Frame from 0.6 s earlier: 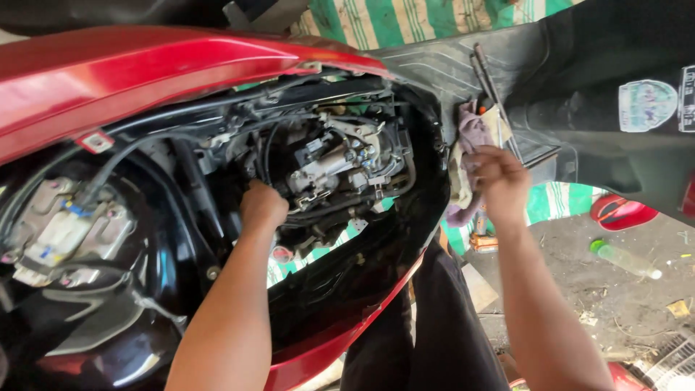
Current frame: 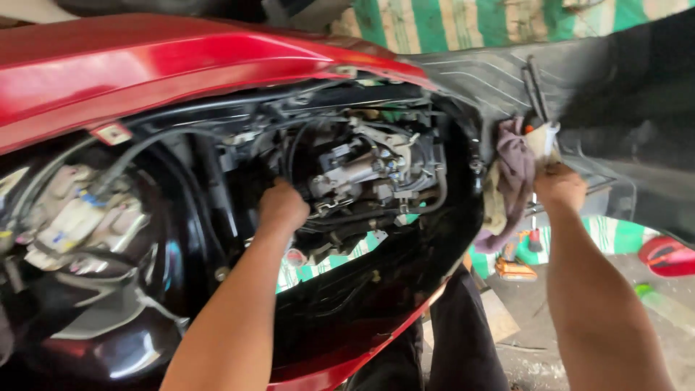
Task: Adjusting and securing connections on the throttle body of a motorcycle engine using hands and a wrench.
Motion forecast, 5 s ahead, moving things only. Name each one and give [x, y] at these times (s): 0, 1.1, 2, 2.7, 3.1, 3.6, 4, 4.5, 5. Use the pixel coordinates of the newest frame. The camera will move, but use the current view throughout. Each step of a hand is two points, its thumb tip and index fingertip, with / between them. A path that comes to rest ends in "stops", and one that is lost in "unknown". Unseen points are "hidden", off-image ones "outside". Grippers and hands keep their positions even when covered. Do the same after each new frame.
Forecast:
small silver wrench: [538, 207] [349, 227] [341, 231] [340, 224] [339, 220] [345, 233] [338, 237] stops
left hand: [295, 205]/[283, 192] [298, 204]/[283, 186] [296, 204]/[282, 186] [297, 206]/[284, 189] [297, 207]/[279, 188] [302, 192]/[303, 190] [3, 371]/outside outside outside
right hand: [540, 162]/[543, 174] [381, 250]/[374, 239] [365, 253]/[362, 249] [341, 218]/[347, 222] [368, 229]/[370, 237] [362, 250]/[356, 240] [347, 263]/[346, 250] [353, 262]/[352, 252] [356, 263]/[343, 237]

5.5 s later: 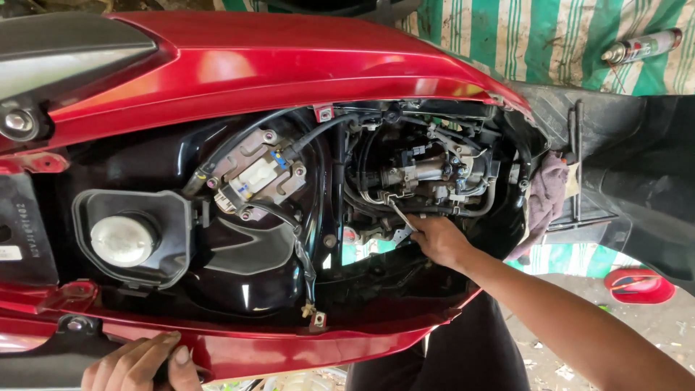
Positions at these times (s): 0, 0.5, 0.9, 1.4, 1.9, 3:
small silver wrench: [405, 217] [396, 217] [396, 219] [391, 219] [393, 220] [395, 237]
left hand: [176, 343]/[172, 338] [182, 335]/[177, 335] [184, 335]/[182, 340] [184, 337]/[184, 343] [185, 338]/[184, 339] [189, 336]/[187, 332]

